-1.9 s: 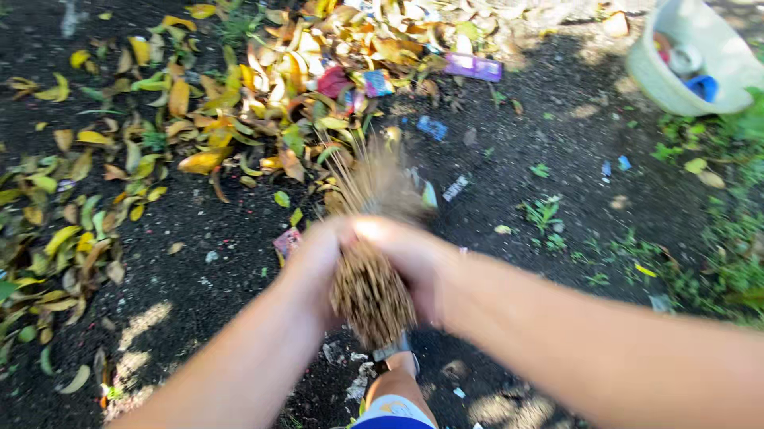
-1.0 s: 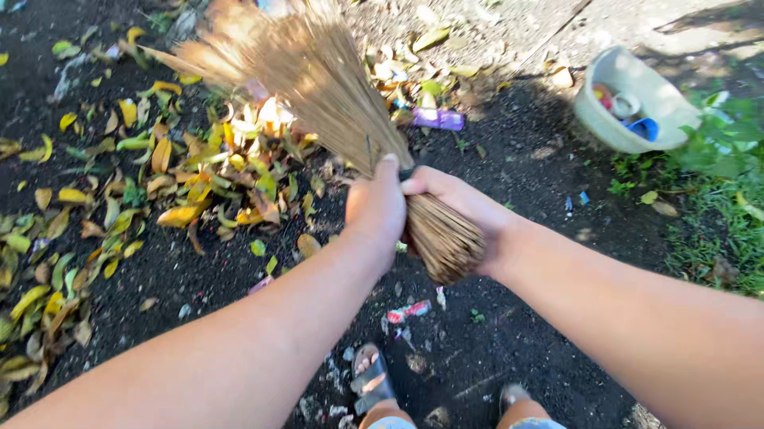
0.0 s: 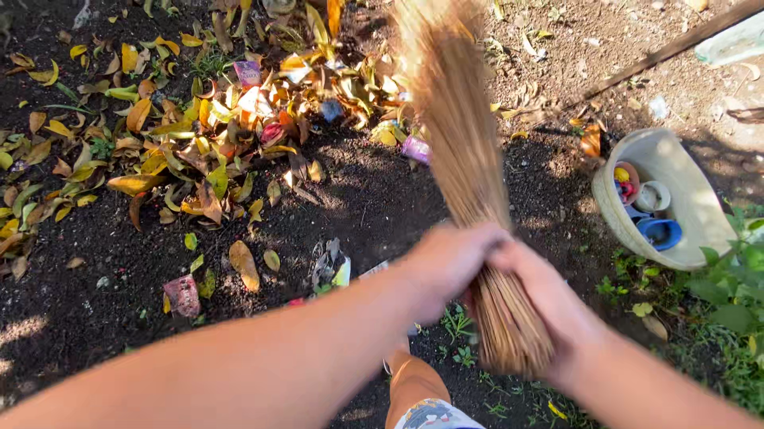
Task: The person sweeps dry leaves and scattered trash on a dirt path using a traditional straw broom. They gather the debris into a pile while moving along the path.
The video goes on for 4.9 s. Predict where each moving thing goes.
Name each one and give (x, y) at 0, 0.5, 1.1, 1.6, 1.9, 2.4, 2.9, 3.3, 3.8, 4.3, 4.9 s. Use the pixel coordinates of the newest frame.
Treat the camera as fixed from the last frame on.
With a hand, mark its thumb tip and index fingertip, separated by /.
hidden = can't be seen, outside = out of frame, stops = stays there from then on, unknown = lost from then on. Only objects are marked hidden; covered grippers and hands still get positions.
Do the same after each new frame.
straw broom: (470, 191) (408, 114) (363, 188) (159, 399) (192, 403) outside (161, 351) outside outside outside outside
left hand: (499, 240)/(506, 244) (423, 122)/(434, 135) (368, 195)/(386, 207) (183, 408)/(223, 402) outside outside outside outside outside outside outside
right hand: (492, 256)/(470, 268) (414, 126)/(399, 150) (363, 213)/(348, 241) outside (239, 395)/(260, 409) outside (170, 387)/(176, 411) outside unknown

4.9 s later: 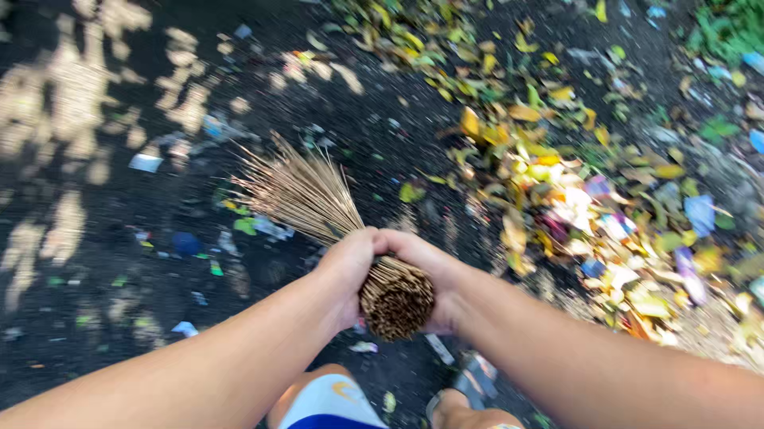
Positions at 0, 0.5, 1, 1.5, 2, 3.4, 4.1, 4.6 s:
straw broom: (346, 232) (630, 242) (625, 266) (605, 322) (717, 323) (614, 177) (543, 117) (542, 177)
left hand: (384, 238)/(399, 252) (598, 269)/(588, 265) (637, 290)/(637, 305) (651, 354)/(636, 362) (720, 363)/(646, 333) (597, 188)/(595, 206) (549, 118)/(548, 131) (566, 203)/(573, 223)
right hand: (371, 246)/(356, 273) (610, 263)/(573, 268) (630, 285)/(607, 286) (677, 357)/(662, 378) (739, 379)/(705, 380) (598, 159)/(574, 165) (554, 102)/(534, 102) (568, 184)/(555, 183)

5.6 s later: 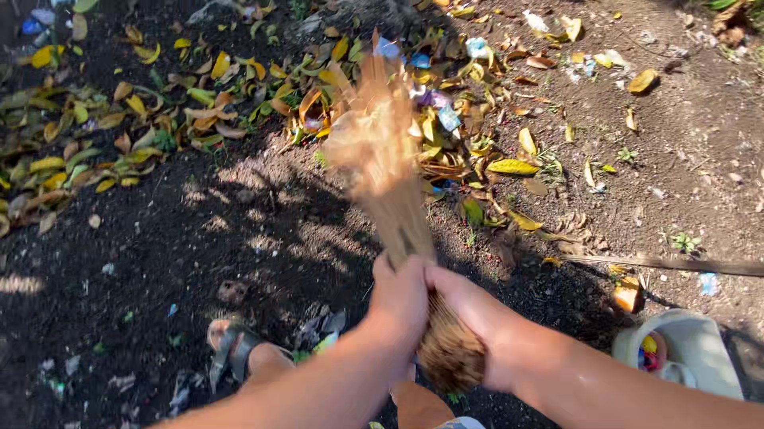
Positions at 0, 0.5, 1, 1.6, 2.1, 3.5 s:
straw broom: (403, 226) (509, 246) (601, 235) (596, 270) outside (557, 426)
left hand: (419, 259)/(411, 248) (497, 261)/(510, 285) (546, 282)/(521, 289) (620, 316)/(589, 356) (532, 308)/(517, 316) (492, 293)/(478, 299)
right hand: (416, 267)/(388, 279) (486, 276)/(458, 299) (602, 274)/(589, 283) (607, 330)/(579, 345) outside (535, 397)/(527, 407)

